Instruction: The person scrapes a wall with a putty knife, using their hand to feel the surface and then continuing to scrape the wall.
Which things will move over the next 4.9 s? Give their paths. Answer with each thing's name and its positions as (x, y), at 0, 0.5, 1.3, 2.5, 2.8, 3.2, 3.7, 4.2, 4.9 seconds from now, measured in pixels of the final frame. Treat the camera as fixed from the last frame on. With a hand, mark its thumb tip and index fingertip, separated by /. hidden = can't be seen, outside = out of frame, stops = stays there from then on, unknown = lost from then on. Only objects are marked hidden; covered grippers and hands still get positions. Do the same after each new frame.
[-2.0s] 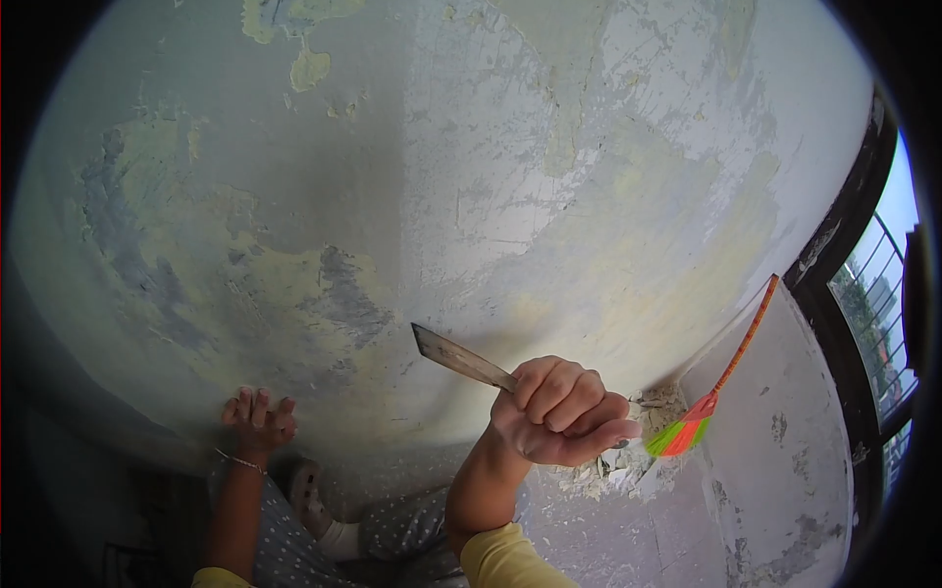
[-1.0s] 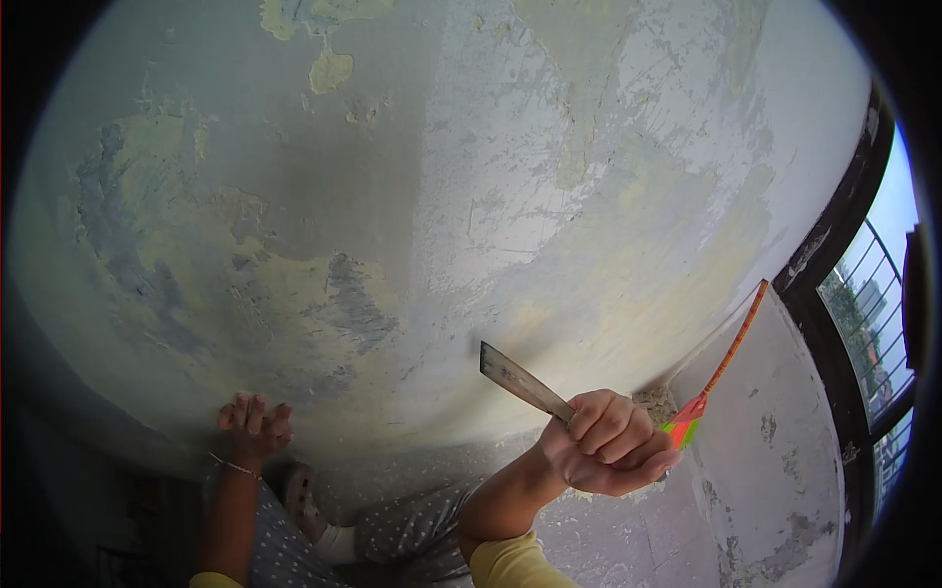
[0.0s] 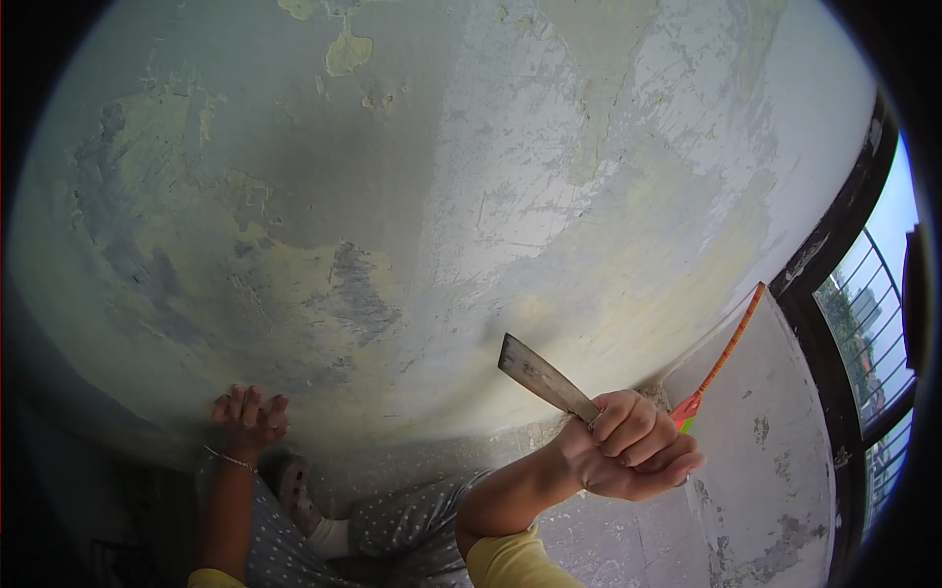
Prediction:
metal putty knife with dark handle: (577, 404) (534, 392) (517, 385) (502, 371) (552, 380) (551, 385) (512, 370) (591, 397) (493, 374)
right hand: (694, 452)/(642, 454) (668, 432)/(617, 443) (655, 430)/(600, 437) (654, 400)/(598, 415) (689, 433)/(636, 436) (682, 440)/(630, 446) (656, 390)/(609, 408) (724, 464)/(668, 464) (646, 391)/(593, 414)

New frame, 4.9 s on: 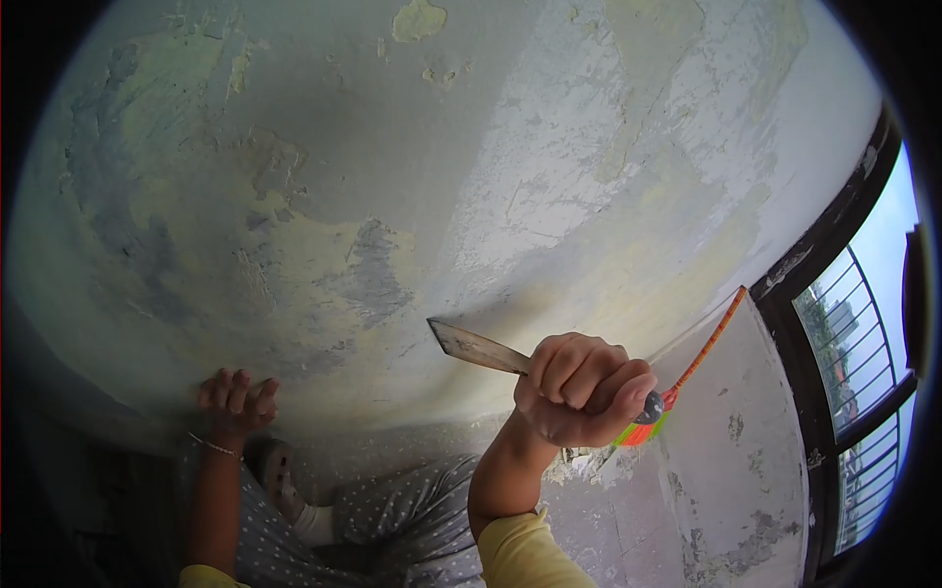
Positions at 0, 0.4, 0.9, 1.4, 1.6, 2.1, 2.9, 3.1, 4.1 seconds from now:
metal putty knife with dark handle: (512, 360) (508, 386) (517, 375) (521, 372) (541, 396) (483, 380) (487, 370) (483, 382) (437, 494)
left hand: (268, 402)/(271, 378) (268, 401)/(269, 378) (266, 401)/(271, 378) (264, 399)/(270, 380) (267, 403)/(271, 378) (269, 403)/(273, 377) (263, 397)/(273, 380) (264, 398)/(273, 381) (351, 399)/(374, 362)
right hand: (659, 379)/(605, 400) (648, 439)/(594, 444) (653, 437)/(600, 437) (670, 426)/(610, 431) (684, 457)/(624, 454) (613, 412)/(568, 423) (628, 406)/(581, 419) (618, 445)/(575, 437) (472, 452)/(466, 466)

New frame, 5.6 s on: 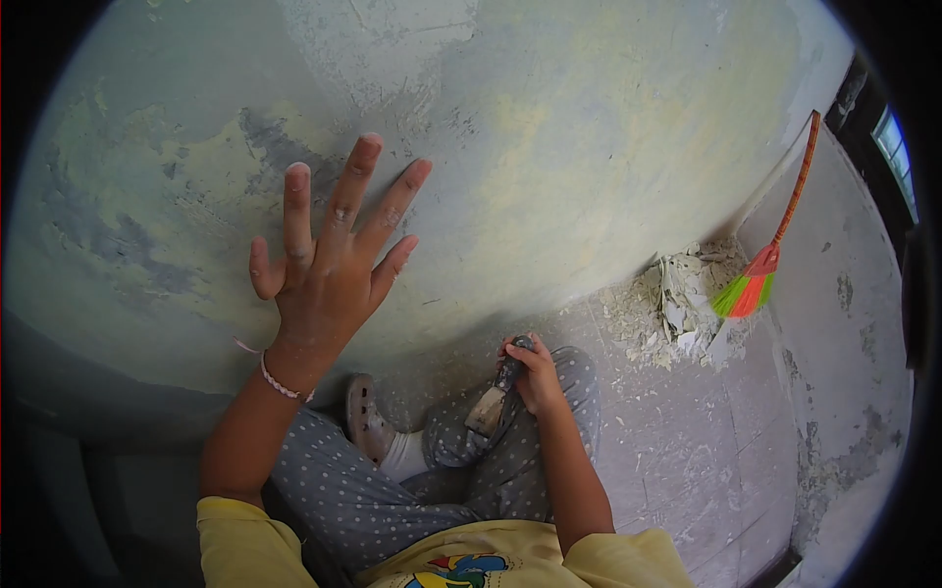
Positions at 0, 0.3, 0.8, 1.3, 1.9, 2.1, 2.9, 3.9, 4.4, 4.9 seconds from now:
metal putty knife with dark handle: (497, 392) (506, 422) (480, 437) (488, 313) (466, 224) (476, 220) (440, 129) (453, 226) (454, 117) (455, 222)
left hand: (395, 232)/(414, 177) (346, 269)/(343, 224) (353, 313)/(351, 282) (339, 313)/(340, 288) stops
right hand: (515, 344)/(518, 343) (527, 405)/(544, 388) (496, 467)/(517, 437) (481, 373)/(502, 319) (477, 288)/(460, 235) (485, 280)/(467, 234) (455, 225)/(421, 145) (472, 300)/(440, 244) (471, 216)/(440, 133) (465, 289)/(445, 240)

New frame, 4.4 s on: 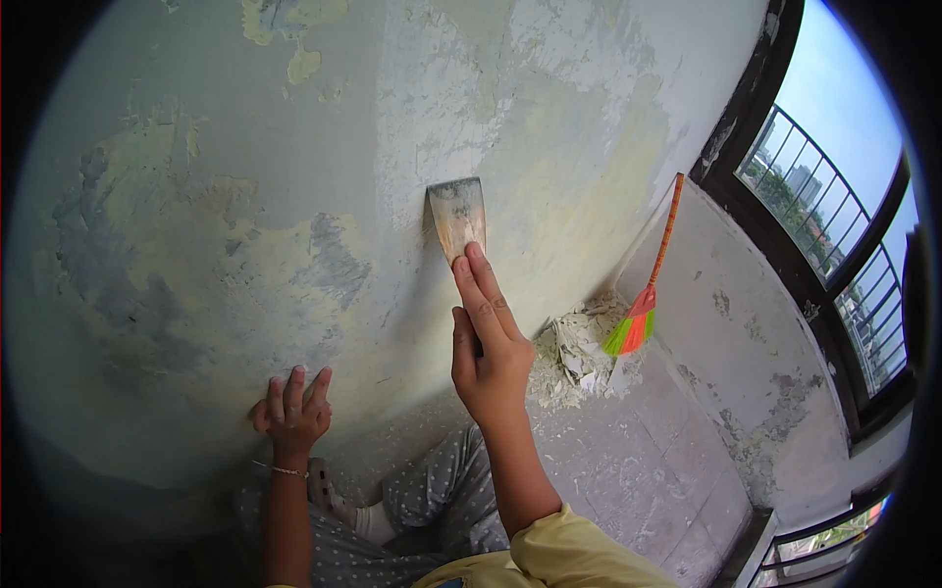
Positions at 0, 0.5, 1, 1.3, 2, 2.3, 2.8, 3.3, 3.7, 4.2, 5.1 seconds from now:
metal putty knife with dark handle: (464, 247) (436, 312) (426, 313) (489, 227) (439, 329) (475, 373) (452, 348) (440, 325) (469, 372) (483, 404) (515, 375)
right hand: (467, 307)/(464, 259) (443, 359)/(435, 325) (419, 358)/(418, 321) (478, 277)/(490, 237) (452, 375)/(440, 343) (480, 407)/(470, 384) (466, 392)/(454, 369) (452, 370)/(441, 342) (471, 399)/(480, 395) (463, 423)/(454, 426) (508, 397)/(517, 401)

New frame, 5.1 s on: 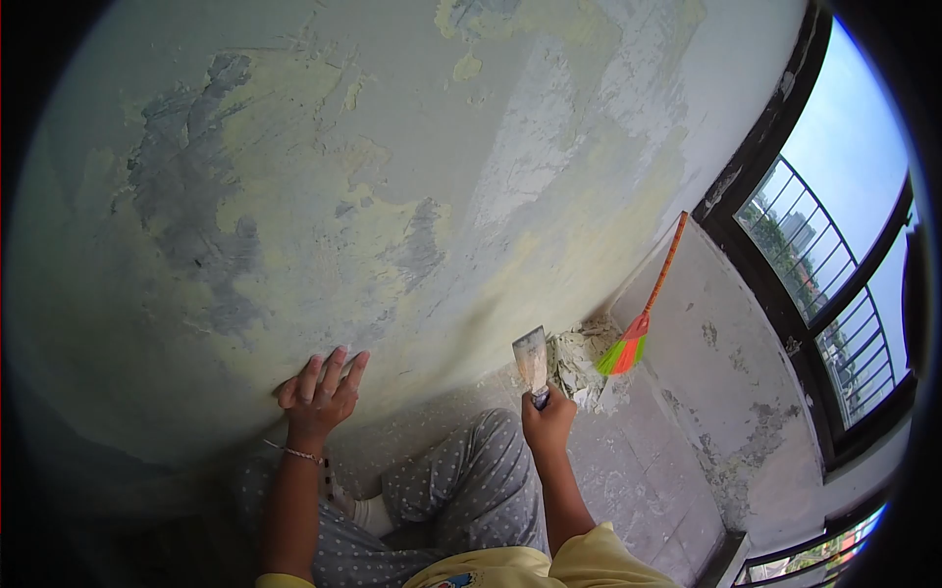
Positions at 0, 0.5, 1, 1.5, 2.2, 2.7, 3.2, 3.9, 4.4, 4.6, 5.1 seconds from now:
metal putty knife with dark handle: (536, 375) (523, 282) (573, 380) (509, 300) (593, 377) (542, 323) (571, 326) (585, 384) (514, 296) (540, 353) (517, 287)
right hand: (528, 395)/(535, 399) (543, 308)/(552, 311) (581, 396)/(588, 396) (525, 318)/(533, 320) (595, 393)/(602, 393) (549, 343)/(557, 341) (577, 344)/(586, 343) (586, 402)/(593, 402) (515, 315)/(526, 318) (539, 371)/(548, 373) (515, 311)/(524, 318)

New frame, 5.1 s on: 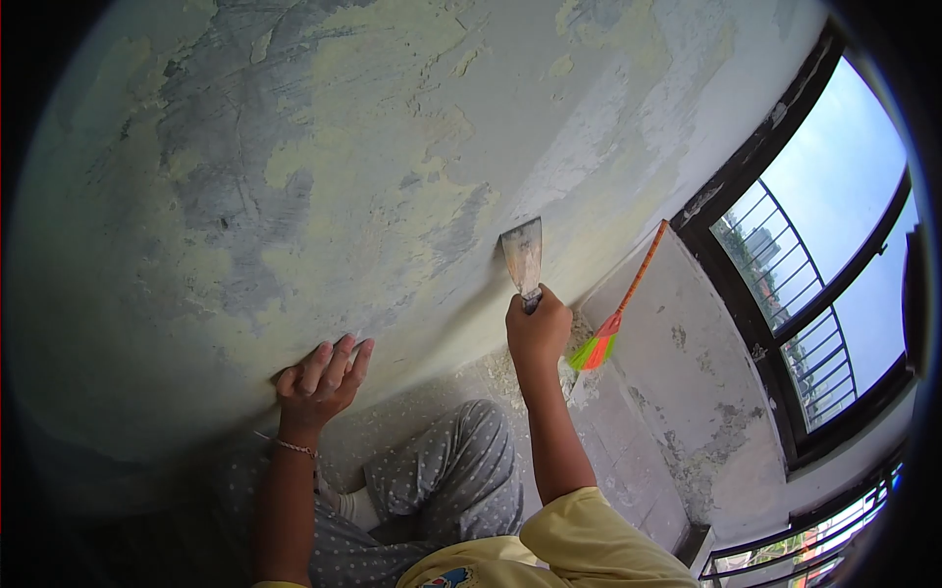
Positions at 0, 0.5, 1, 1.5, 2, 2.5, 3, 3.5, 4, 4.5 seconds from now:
metal putty knife with dark handle: (527, 279) (514, 360) (530, 262) (512, 397) (535, 303) (526, 383) (523, 332) (520, 305) (519, 323) (512, 321)
right hand: (524, 302)/(532, 310) (513, 378)/(519, 383) (524, 283)/(530, 295) (514, 413)/(519, 418) (532, 328)/(536, 337) (522, 400)/(527, 405) (524, 354)/(530, 359) (523, 335)/(528, 342) (522, 342)/(528, 350) (517, 343)/(522, 349)

